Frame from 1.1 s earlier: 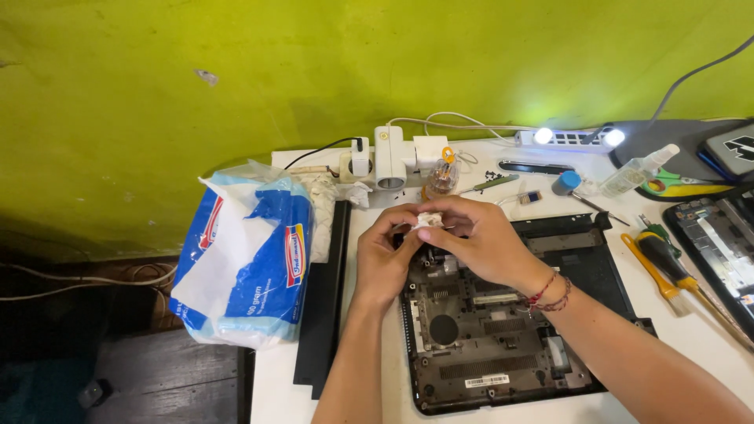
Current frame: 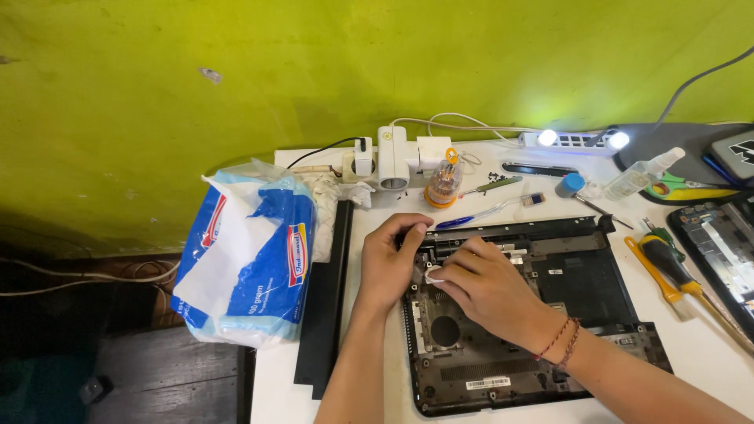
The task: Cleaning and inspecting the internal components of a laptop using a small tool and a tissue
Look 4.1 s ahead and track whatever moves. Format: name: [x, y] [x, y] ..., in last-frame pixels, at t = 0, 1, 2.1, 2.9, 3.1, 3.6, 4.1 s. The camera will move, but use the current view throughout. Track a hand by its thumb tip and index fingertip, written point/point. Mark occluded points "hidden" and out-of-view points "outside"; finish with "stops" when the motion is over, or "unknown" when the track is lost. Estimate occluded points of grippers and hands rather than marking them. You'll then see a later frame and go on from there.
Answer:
small crumpled white tissue: [434, 276] [423, 264] [428, 272] [423, 269] [415, 276] [423, 268] [424, 282]
left hand: [423, 226]/[432, 221] [403, 211]/[426, 223] stops
right hand: [433, 278]/[437, 282] [430, 266]/[426, 266] [435, 264]/[427, 276] [430, 278]/[423, 265] [420, 283]/[423, 278] [430, 275]/[426, 264] [432, 276]/[433, 284]

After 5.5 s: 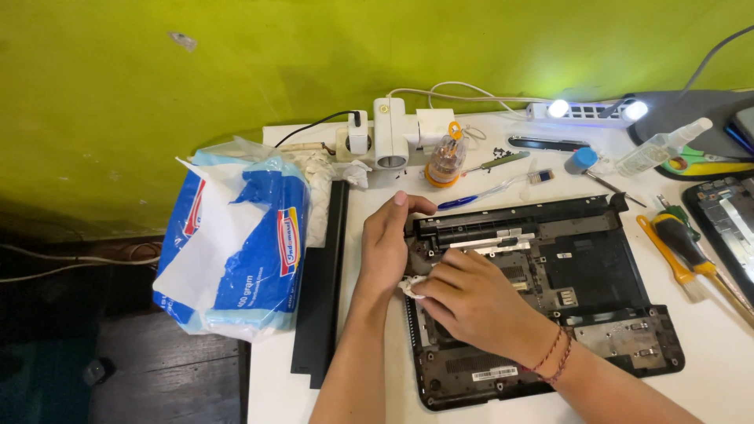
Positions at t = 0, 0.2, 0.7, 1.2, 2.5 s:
small crumpled white tissue: [411, 286] [415, 290] [413, 297] [420, 297] [437, 286]
left hand: [399, 193]/[432, 212] [399, 194]/[433, 214] [399, 195]/[433, 214] [400, 197]/[434, 215] [442, 222]/[447, 218]
right hand: [415, 298]/[417, 292] [417, 298]/[425, 298] [421, 290]/[428, 297] [426, 291]/[436, 301] [450, 296]/[448, 290]

